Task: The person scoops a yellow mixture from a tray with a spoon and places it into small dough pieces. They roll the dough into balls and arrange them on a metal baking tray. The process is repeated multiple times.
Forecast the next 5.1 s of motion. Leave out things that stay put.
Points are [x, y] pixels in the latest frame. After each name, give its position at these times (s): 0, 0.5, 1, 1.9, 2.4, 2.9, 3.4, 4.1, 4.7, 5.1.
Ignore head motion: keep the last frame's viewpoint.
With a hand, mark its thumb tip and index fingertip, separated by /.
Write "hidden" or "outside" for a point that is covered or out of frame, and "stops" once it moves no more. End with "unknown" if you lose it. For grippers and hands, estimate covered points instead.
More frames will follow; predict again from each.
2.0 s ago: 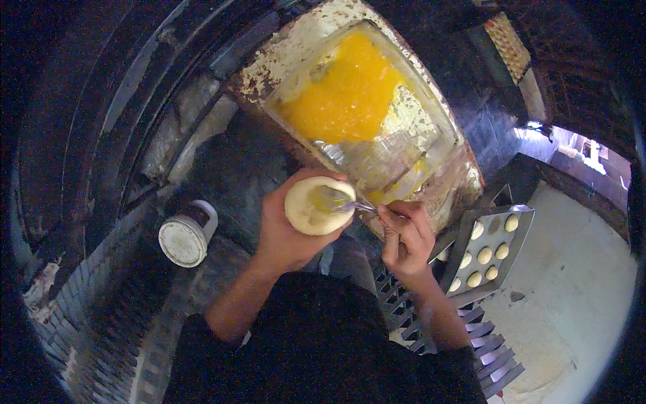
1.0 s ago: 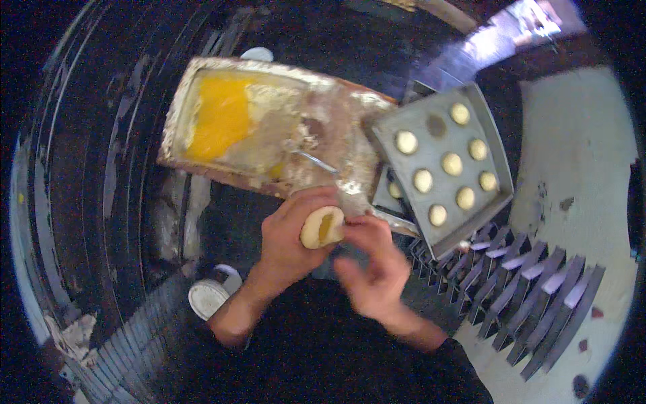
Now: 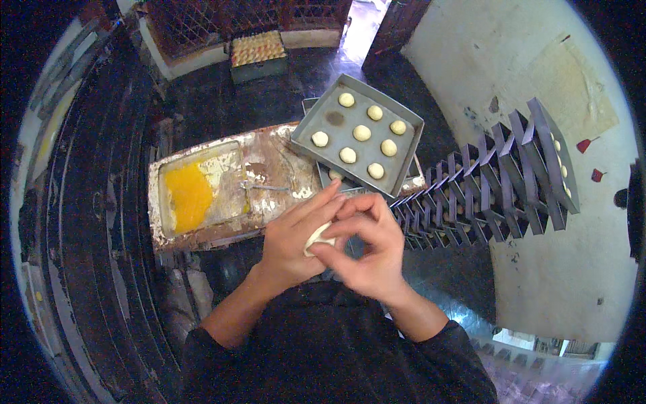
metal spoon: [262, 186] [262, 186] [262, 186] [262, 186] [262, 186] [262, 186] [262, 186] [262, 186] [267, 183] [219, 197]
pale dough ball: [319, 239] [362, 249] [492, 228] [486, 203] [404, 156] hidden hidden [335, 118] stops
pale dough ball: [346, 100] [346, 100] [346, 100] [346, 100] [346, 100] [346, 100] [346, 100] [346, 188] [265, 232] [213, 256]
left hand: [339, 240]/[342, 191] [374, 252]/[374, 243] [497, 236]/[502, 197] [498, 215]/[485, 162] [401, 139]/[400, 137] [328, 151]/[324, 141] [329, 157]/[328, 148] [344, 179]/[336, 174] [275, 224]/[255, 213] [218, 252]/[200, 239]
right hand: [322, 246]/[327, 232] [395, 244]/[384, 226] [502, 225]/[486, 204] [491, 194]/[482, 188] [413, 147]/[401, 147] [328, 118]/[331, 111] [325, 115]/[327, 109] [350, 167]/[350, 175] [284, 190]/[281, 178] [246, 192]/[233, 191]

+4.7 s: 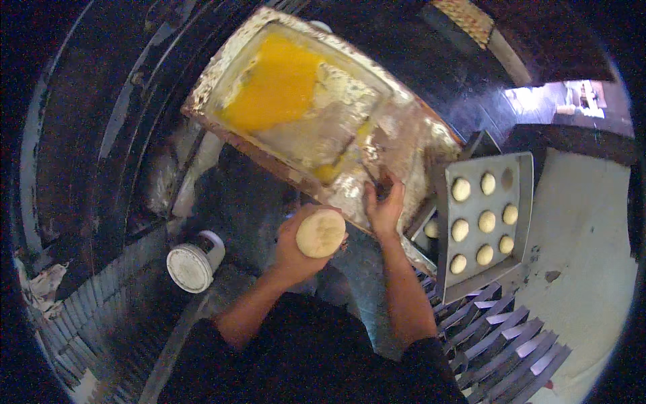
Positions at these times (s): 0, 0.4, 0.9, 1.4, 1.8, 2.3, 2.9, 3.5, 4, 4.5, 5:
metal spoon: [371, 170] [312, 131] [274, 157] [301, 186] [369, 170] [359, 161] stops
pale dough ball: [320, 233] [237, 199] [226, 189] [255, 187] [263, 202] [428, 322] [402, 393] outside outside outside [466, 403]
left hand: [341, 245]/[333, 215] [247, 203]/[237, 169] [241, 185]/[225, 159] [257, 173]/[253, 144] [279, 205]/[274, 172] [448, 329]/[472, 305] outside outside outside outside outside
right hand: [378, 188]/[388, 176] [341, 152]/[328, 137] [293, 160]/[287, 155] [319, 184]/[309, 179] [361, 184]/[364, 180] [422, 359]/[444, 355] outside outside outside outside outside

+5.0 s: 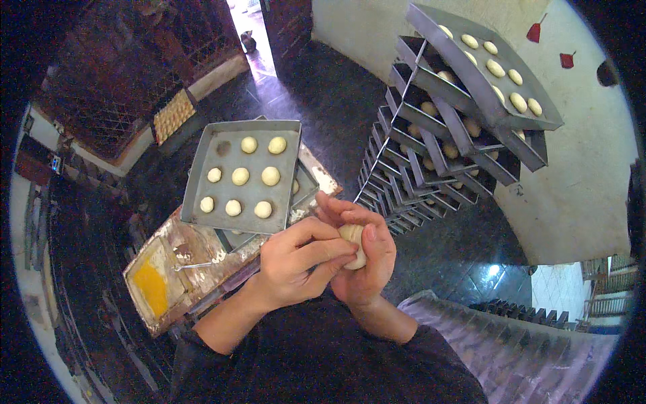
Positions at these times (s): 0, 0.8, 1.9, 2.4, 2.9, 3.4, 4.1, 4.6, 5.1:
pale dough ball: [352, 245] [231, 298] [334, 281] [460, 265] hidden hidden [513, 240] [494, 253] [450, 272]
left hand: [344, 256]/[352, 244] [237, 309]/[225, 290] [325, 284]/[335, 277] [462, 264]/[469, 257] [498, 248]/[504, 242] [510, 230]/[517, 221] [508, 239]/[518, 228] [489, 258]/[495, 253] [444, 286]/[449, 284]
right hand: [371, 230]/[344, 213] [236, 274]/[219, 264] [344, 253]/[321, 246] [472, 253]/[462, 244] [513, 245]/[504, 240] [529, 227]/[519, 225] [529, 230]/[520, 223] [514, 244]/[498, 230] [471, 259]/[455, 250]

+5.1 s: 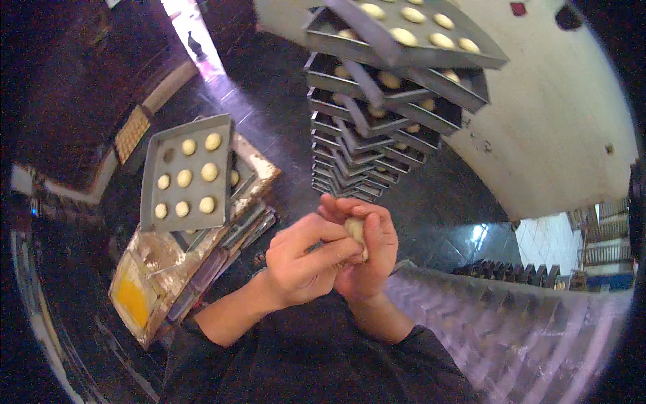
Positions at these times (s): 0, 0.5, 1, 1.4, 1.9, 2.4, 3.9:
metal spoon: [164, 269] [164, 269] [164, 269] [164, 269] [164, 269] [164, 269] [154, 297]
pale dough ball: [355, 237] [177, 206] [174, 185] [171, 169] [168, 154] stops
pale dough ball: [189, 146] [189, 146] [189, 146] [189, 146] [189, 146] [189, 146] [170, 353]
left hand: [352, 254]/[355, 252] [160, 220]/[177, 160] [152, 197]/[145, 187] [160, 208]/[152, 199] [162, 212]/[154, 201] [153, 215]/[144, 206] [157, 345]/[146, 345]
right hand: [378, 219]/[355, 210] [182, 177]/[172, 188] [174, 168]/[170, 176] [167, 159]/[168, 151] [166, 159]/[164, 152] [183, 135]/[187, 128] [155, 288]/[149, 291]

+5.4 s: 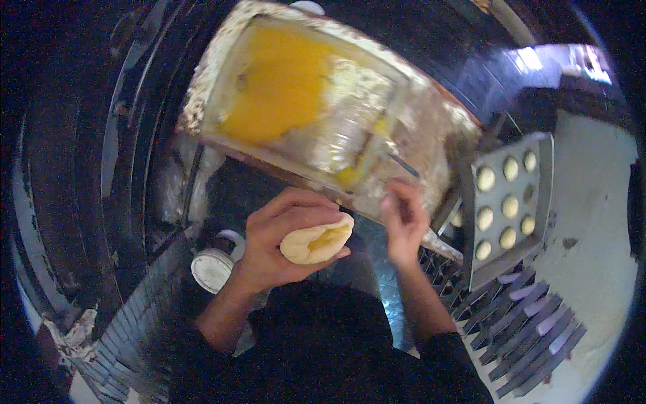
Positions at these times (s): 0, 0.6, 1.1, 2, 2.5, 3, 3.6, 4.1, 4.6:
pale dough ball: [316, 240] [476, 352] outside outside outside outside [492, 382] [511, 268] hidden
left hand: [343, 251]/[342, 219] [483, 365]/[518, 354] outside outside outside outside [498, 392]/[519, 360] [497, 246]/[509, 228] [482, 226]/[491, 217]
right hand: [383, 208]/[387, 201] [485, 372]/[498, 373] outside outside outside/[491, 401] outside [501, 383]/[504, 379] [524, 262]/[519, 255] [520, 184]/[533, 174]

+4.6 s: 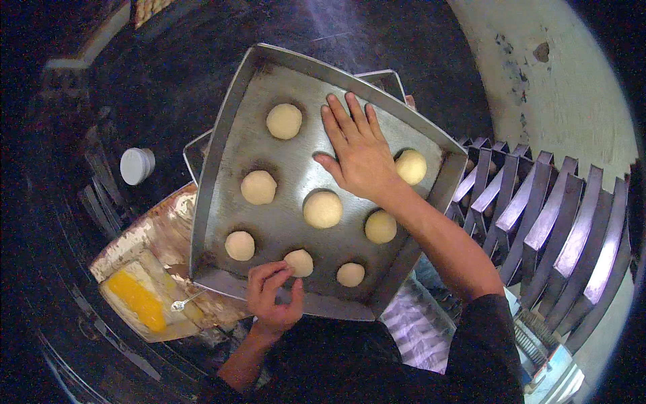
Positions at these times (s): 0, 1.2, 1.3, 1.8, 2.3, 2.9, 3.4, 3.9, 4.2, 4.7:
metal spoon: [190, 299] [190, 299] [190, 299] [169, 301] [173, 343] [195, 344] [195, 291] stops
pale dough ball: [410, 167] [278, 344] [258, 347] [205, 356] [210, 343] [211, 347] [244, 361] [331, 400] outside outside
left hand: [295, 281]/[289, 271] [267, 372]/[241, 371] [242, 373]/[218, 375] [184, 367]/[169, 362] [187, 360]/[174, 354] [178, 368]/[164, 365] [220, 399]/[200, 398] outside outside outside
right hand: [322, 152]/[329, 110] [261, 347]/[261, 336] [240, 322]/[236, 312] [179, 302]/[170, 303] [178, 344]/[174, 343] [195, 337]/[191, 342] [222, 395]/[213, 388] outside outside outside

